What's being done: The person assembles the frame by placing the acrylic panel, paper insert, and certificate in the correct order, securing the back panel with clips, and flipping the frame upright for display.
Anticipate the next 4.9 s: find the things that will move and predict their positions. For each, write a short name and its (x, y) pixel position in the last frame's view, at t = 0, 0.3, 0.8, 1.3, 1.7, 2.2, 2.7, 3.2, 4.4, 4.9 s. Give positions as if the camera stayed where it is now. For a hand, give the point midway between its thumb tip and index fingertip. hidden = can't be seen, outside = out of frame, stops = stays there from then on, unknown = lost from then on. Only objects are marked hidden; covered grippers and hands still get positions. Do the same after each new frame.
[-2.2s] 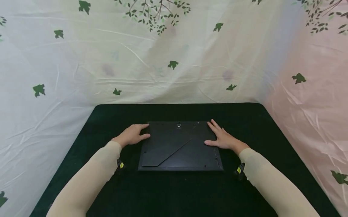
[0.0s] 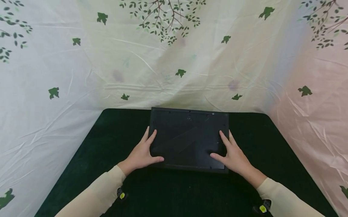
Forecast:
black picture frame with certificate: (189, 140) (189, 137) (188, 130) (188, 126) (188, 127) (187, 127) (188, 126) (188, 127) (188, 125) (192, 120)
left hand: (161, 143) (161, 141) (161, 136) (161, 132) (161, 134) (169, 135) (178, 138) (178, 137) (177, 138) (177, 135)
right hand: (216, 142) (216, 140) (215, 134) (215, 132) (215, 132) (215, 132) (216, 133) (218, 128) (219, 115) (214, 122)

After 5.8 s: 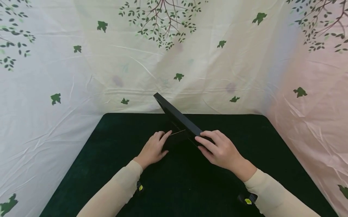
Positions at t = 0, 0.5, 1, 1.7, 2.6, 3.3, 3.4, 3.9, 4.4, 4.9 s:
black picture frame with certificate: (185, 127) (184, 128) (184, 128) (181, 128) (184, 128) (184, 132) (184, 132) (183, 133) stops
left hand: (171, 141) (180, 125) (191, 124) (185, 125) (184, 126) (187, 145) (187, 145) (181, 143) (165, 135) (156, 127)
right hand: (197, 142) (209, 143) (207, 143) (190, 150) (175, 153) (184, 119) (180, 118) (175, 116) (173, 113) (178, 112)

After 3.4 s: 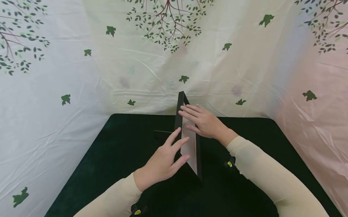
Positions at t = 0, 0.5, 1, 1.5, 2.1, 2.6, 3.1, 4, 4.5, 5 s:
left hand: (189, 147) (184, 145) (169, 137) (159, 128) (159, 119) (161, 135) (167, 143) (165, 134) stops
right hand: (184, 120) (179, 118) (177, 114) (182, 113) (190, 112) (215, 122) (218, 134) (211, 136) stops

